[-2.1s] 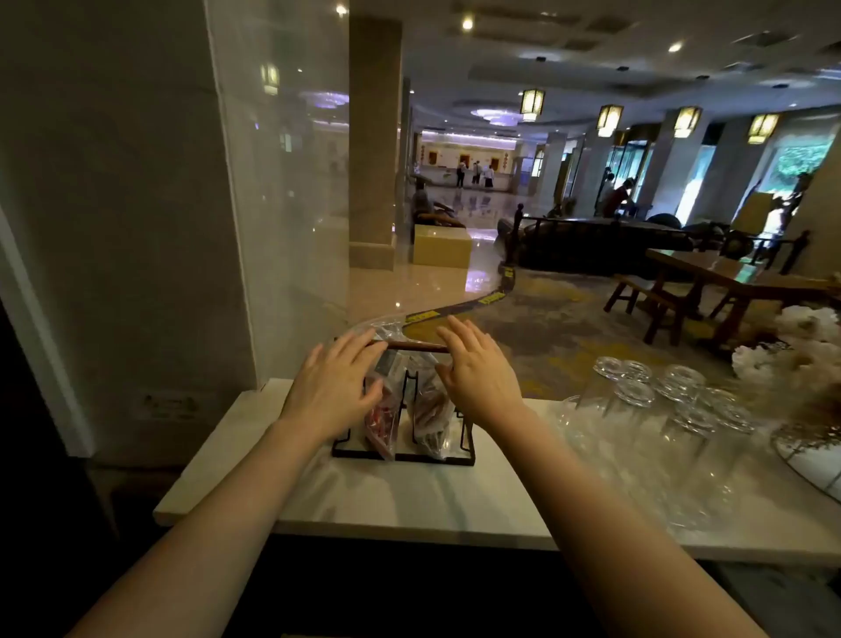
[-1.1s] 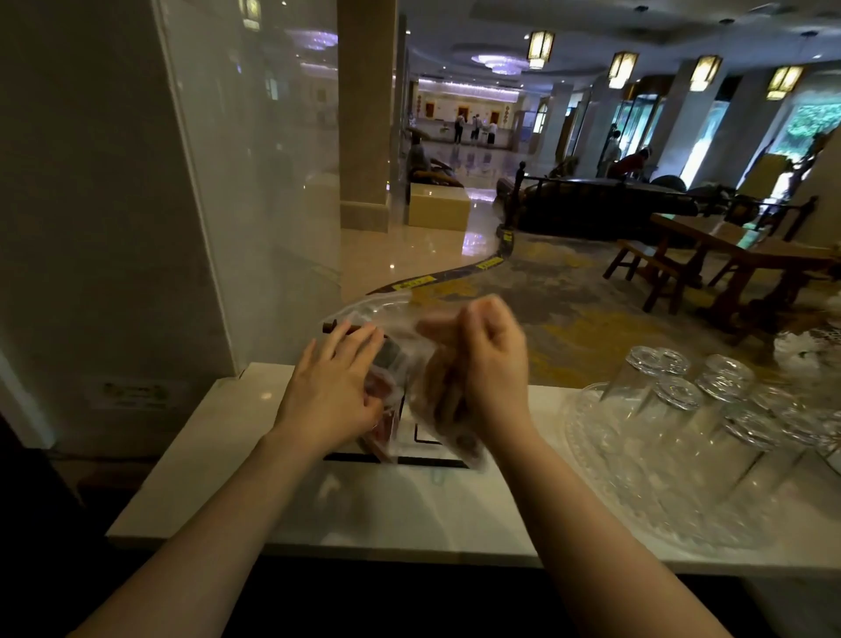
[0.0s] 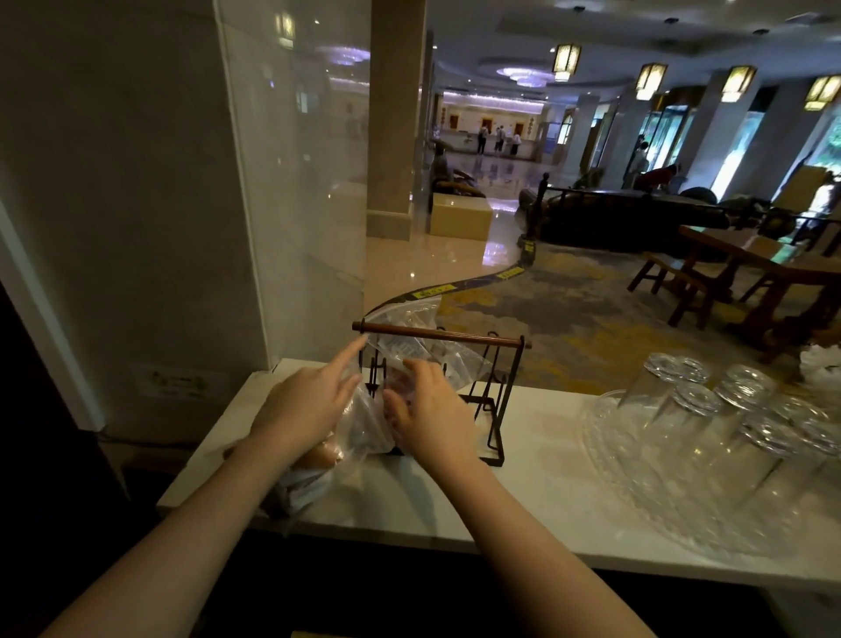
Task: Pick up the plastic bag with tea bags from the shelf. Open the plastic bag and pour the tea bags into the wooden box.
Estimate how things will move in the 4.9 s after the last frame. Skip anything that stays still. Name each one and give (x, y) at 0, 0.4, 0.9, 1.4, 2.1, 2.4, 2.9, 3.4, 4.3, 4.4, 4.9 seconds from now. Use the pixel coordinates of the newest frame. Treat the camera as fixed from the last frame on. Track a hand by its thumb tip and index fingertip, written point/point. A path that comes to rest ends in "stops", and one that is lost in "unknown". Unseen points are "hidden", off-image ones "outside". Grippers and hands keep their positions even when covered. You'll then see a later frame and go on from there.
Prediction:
clear plastic bag of brown-and-white tea bags: (319, 460) (345, 444) (359, 444) (336, 417) (302, 378) (305, 369) (302, 379) (291, 514) outside outside outside
clear plastic bag of red tea bags: (401, 384) (402, 400) (484, 430) (392, 450) (375, 414) (382, 406) (381, 405) outside outside outside outside
clear plastic bag of grey-white tea bags: (423, 335) (423, 335) hidden hidden (431, 378) (433, 370) (451, 263) (413, 554) outside outside outside
left hand: (359, 370)/(364, 330) (388, 361)/(386, 367) (383, 353)/(386, 353) (407, 402)/(401, 378) (374, 352)/(386, 314) (380, 343)/(393, 310) (381, 343)/(392, 323) (366, 467)/(378, 461) outside outside outside
right hand: (385, 388)/(402, 362) (410, 383)/(410, 383) (490, 343)/(494, 334) (420, 384)/(408, 376) (414, 327)/(412, 328) (421, 326)/(423, 339) (491, 200)/(467, 208) (445, 408)/(437, 423) outside outside outside

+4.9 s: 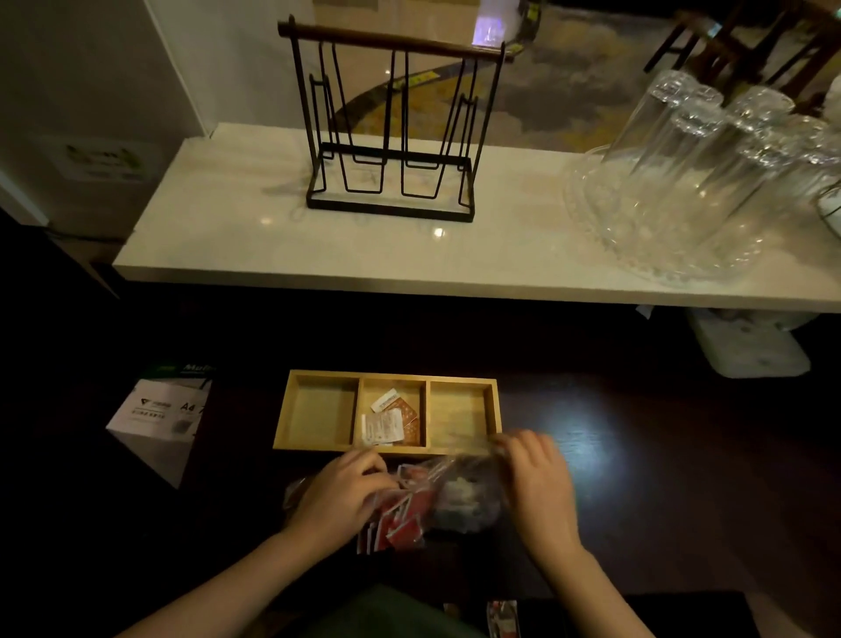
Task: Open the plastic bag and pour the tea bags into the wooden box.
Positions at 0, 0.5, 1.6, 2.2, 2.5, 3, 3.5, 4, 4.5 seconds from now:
clear plastic bag of brown-and-white tea bags: (297, 495) (354, 547) stops
clear plastic bag of red tea bags: (398, 510) (392, 524) (427, 504) (435, 471) (437, 462) (407, 420) (378, 369) (417, 378) (449, 376)
clear plastic bag of grey-white tea bags: (467, 492) (476, 511) stops
left hand: (392, 486)/(401, 483) (391, 486)/(383, 491) (427, 448)/(428, 475) (414, 426)/(414, 458) (403, 408)/(387, 442) (339, 366)/(350, 373) (313, 343)/(323, 387) (363, 342)/(329, 380) (427, 337)/(384, 365)
right hand: (493, 469)/(491, 443) (416, 519)/(416, 495) (415, 476)/(411, 465) (445, 434)/(448, 432) (485, 381)/(483, 378) (395, 347)/(399, 343) (472, 328)/(470, 320) (486, 357)/(480, 359) (500, 361)/(494, 364)

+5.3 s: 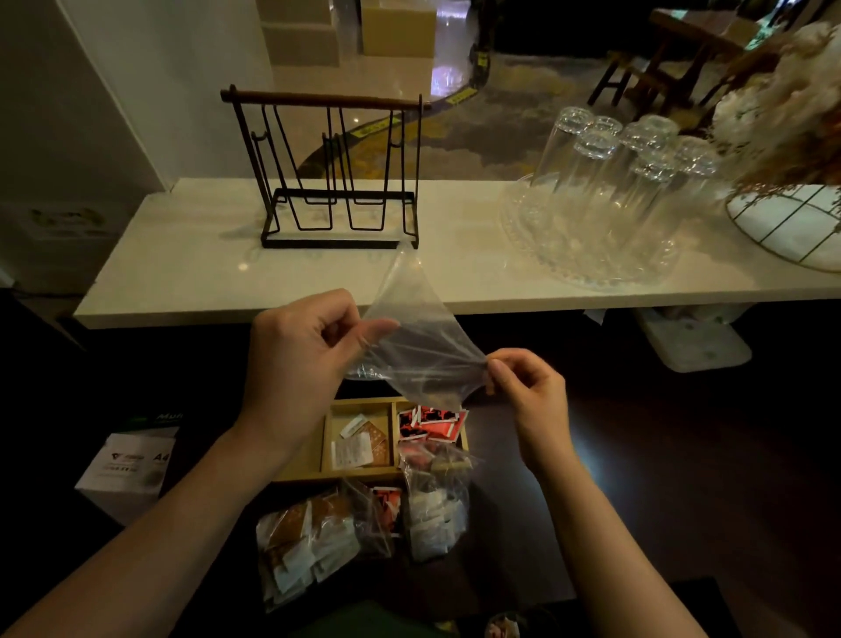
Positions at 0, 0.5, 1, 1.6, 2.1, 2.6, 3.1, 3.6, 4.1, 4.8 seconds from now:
clear plastic bag of red tea bags: (420, 342) (456, 401) (519, 431) (483, 432) stops
clear plastic bag of grey-white tea bags: (438, 506) (438, 506) (435, 513) (404, 506) (348, 435) (347, 438) (326, 446) (296, 411) (263, 394) (226, 405)
left hand: (398, 323)/(356, 352) (407, 412)/(406, 414) (436, 466)/(437, 460) (424, 473)/(419, 488) (365, 409)/(361, 422) (347, 389)/(349, 417) (332, 372)/(333, 390) (290, 414)/(332, 421) (195, 377)/(209, 400) (165, 349)/(163, 381)
right hand: (488, 364)/(485, 364) (530, 398)/(526, 401) (567, 456)/(562, 459) (459, 421)/(461, 424) (349, 435)/(351, 401) (349, 391)/(348, 394) (334, 423)/(321, 372) (299, 352)/(305, 344) (342, 351)/(341, 345) (301, 400)/(295, 397)

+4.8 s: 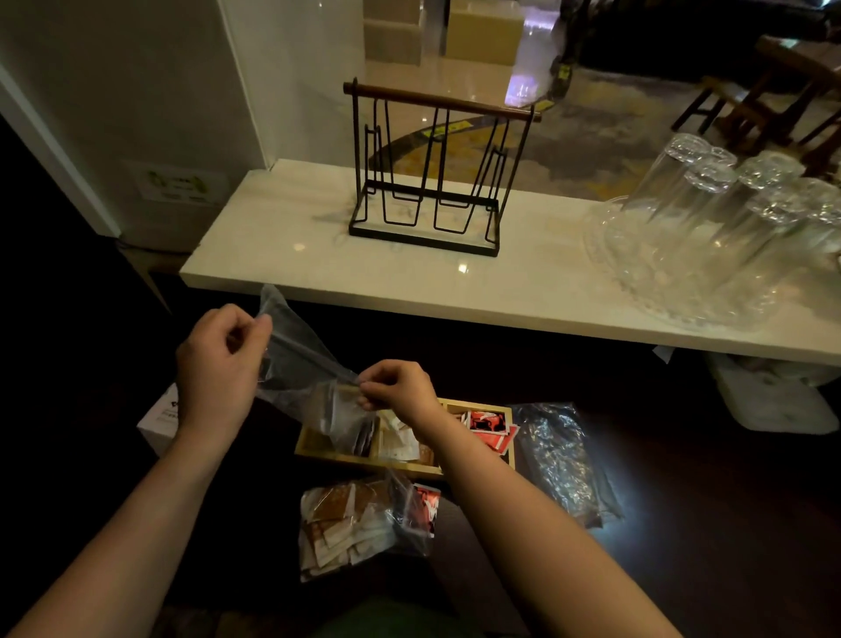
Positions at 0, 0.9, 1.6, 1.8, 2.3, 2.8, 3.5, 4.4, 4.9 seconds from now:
clear plastic bag of brown-and-white tea bags: (355, 524) (355, 524) (355, 524) (355, 524) (355, 524) (355, 514) (365, 519) (368, 531) (376, 531)
clear plastic bag of grey-white tea bags: (310, 379) (337, 360) (541, 442) (546, 439) (561, 456) stops
left hand: (266, 317)/(259, 346) (287, 304)/(277, 329) (392, 446)/(419, 419) (395, 444)/(421, 419) (393, 421)/(419, 389) (346, 438)/(340, 438) (402, 459)/(387, 483) (379, 463)/(376, 481) (393, 452)/(403, 469)
right hand: (366, 386)/(360, 382) (407, 380)/(409, 378) (575, 455)/(583, 441) (561, 483)/(570, 458) (568, 462)/(578, 448) (411, 496)/(411, 498) (393, 492)/(382, 483) (396, 485)/(391, 483) (394, 467)/(393, 473)

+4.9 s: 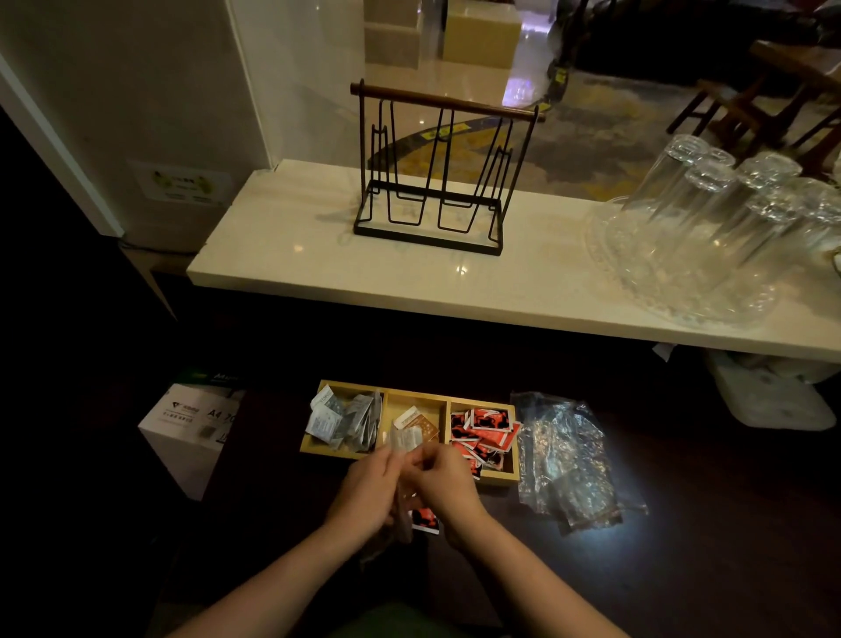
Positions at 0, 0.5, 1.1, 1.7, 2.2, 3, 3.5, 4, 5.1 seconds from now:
clear plastic bag of brown-and-white tea bags: (394, 518) (395, 512) (381, 501) (377, 456) (341, 372) (373, 366) (389, 353) (419, 390) (575, 455)
left hand: (400, 448)/(410, 465) (389, 454)/(391, 478) (383, 449)/(369, 463) (341, 422)/(385, 448) (281, 327)/(281, 359) (350, 278)/(355, 299) (359, 280)/(363, 286) (367, 343)/(369, 354) (391, 457)/(401, 435)
right hand: (401, 463)/(400, 469) (419, 468)/(409, 469) (378, 485)/(379, 435) (383, 388)/(386, 388) (416, 369)/(416, 367) (426, 377)/(422, 373) (460, 375)/(455, 372) (500, 394)/(501, 395) (472, 418)/(481, 405)

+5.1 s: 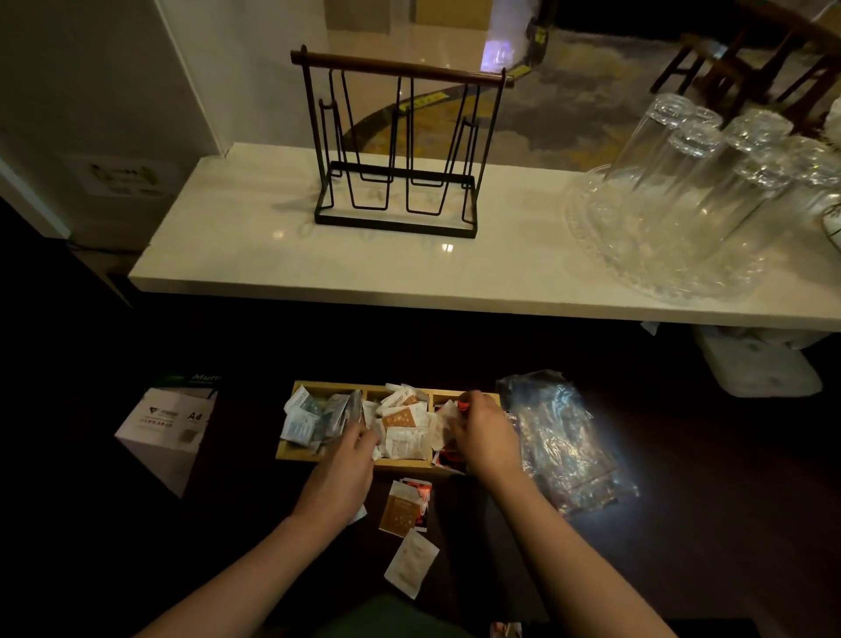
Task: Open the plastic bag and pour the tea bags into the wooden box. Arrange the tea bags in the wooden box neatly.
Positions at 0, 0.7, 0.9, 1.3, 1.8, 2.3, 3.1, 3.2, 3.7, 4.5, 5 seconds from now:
red-and-black tea packet: (419, 497) (419, 497) (419, 497) (419, 497) (419, 497) (419, 497) (419, 497) (410, 488) (397, 511) hidden hidden
brown-and-white tea packet: (357, 514) (357, 514) (357, 514) (357, 514) (357, 514) (341, 506) (327, 495) (328, 502) (344, 487) (418, 423) hidden
brown-and-white tea packet: (411, 563) (411, 563) (411, 563) (411, 563) (411, 563) (397, 528) (340, 491) (340, 499) (354, 485) (412, 431) hidden
brown-and-white tea packet: (401, 509) (401, 509) (401, 509) (401, 509) (401, 509) (401, 509) (401, 509) (373, 510) hidden hidden hidden
left hand: (370, 459)/(380, 434) (379, 450)/(393, 404) (371, 454)/(410, 405) (386, 447)/(400, 415) (347, 533)/(351, 484) (350, 483)/(352, 490) (341, 473)/(341, 462) (340, 482)/(341, 477) (351, 466)/(346, 453) (412, 415)/(409, 390) (427, 434)/(419, 412)
right hand: (453, 412)/(463, 398) (410, 426)/(409, 429) (432, 400)/(428, 380) (412, 427)/(404, 395) (408, 564)/(416, 512) (397, 518)/(400, 510) (393, 551)/(387, 515) (390, 527)/(385, 505) (398, 513)/(387, 485) (476, 435)/(474, 400) (436, 435)/(450, 401)

